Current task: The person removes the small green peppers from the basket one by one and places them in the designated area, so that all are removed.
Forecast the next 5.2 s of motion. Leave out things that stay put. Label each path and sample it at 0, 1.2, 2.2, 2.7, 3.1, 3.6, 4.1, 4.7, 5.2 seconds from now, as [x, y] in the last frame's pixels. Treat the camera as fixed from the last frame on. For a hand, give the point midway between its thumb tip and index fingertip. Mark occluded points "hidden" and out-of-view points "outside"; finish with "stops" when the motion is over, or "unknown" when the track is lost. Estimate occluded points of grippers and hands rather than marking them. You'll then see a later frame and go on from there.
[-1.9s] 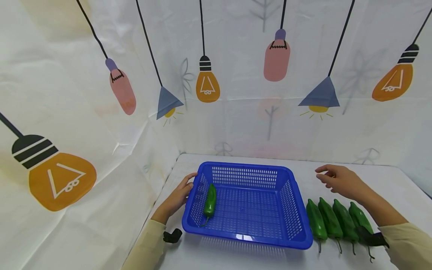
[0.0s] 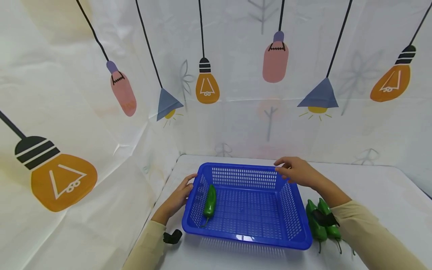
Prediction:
right hand: [277, 170] [264, 170] [249, 173] [244, 173] [239, 175] [234, 178] [231, 181] [227, 184] [223, 187]

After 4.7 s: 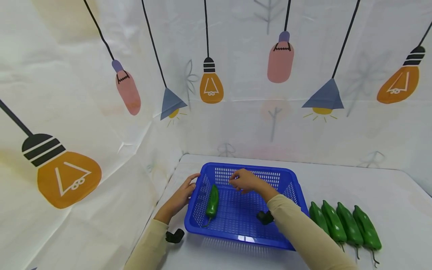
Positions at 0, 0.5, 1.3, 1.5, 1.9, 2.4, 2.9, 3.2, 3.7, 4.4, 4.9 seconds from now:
green pepper: [213, 202] [213, 202] [213, 202] [213, 202] [213, 202] [214, 202] [215, 202] [216, 201] [221, 198] [227, 196] [234, 193]
right hand: [230, 184] [226, 188] [220, 191] [220, 190] [217, 193] [215, 193] [216, 193] [216, 192] [219, 189] [224, 186] [231, 183]

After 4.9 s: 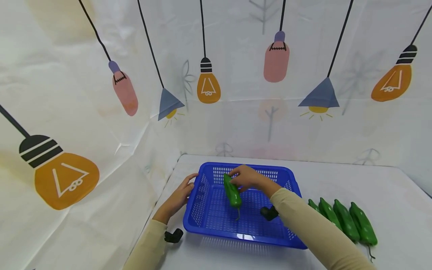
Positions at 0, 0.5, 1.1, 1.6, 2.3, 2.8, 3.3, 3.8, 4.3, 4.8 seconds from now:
green pepper: [232, 192] [240, 187] [254, 184] [267, 180] [282, 181] [293, 183] [302, 187] [314, 192] [326, 198] [336, 200]
right hand: [229, 182] [239, 177] [252, 173] [266, 168] [281, 169] [293, 171] [302, 175] [316, 180] [329, 184] [339, 188]

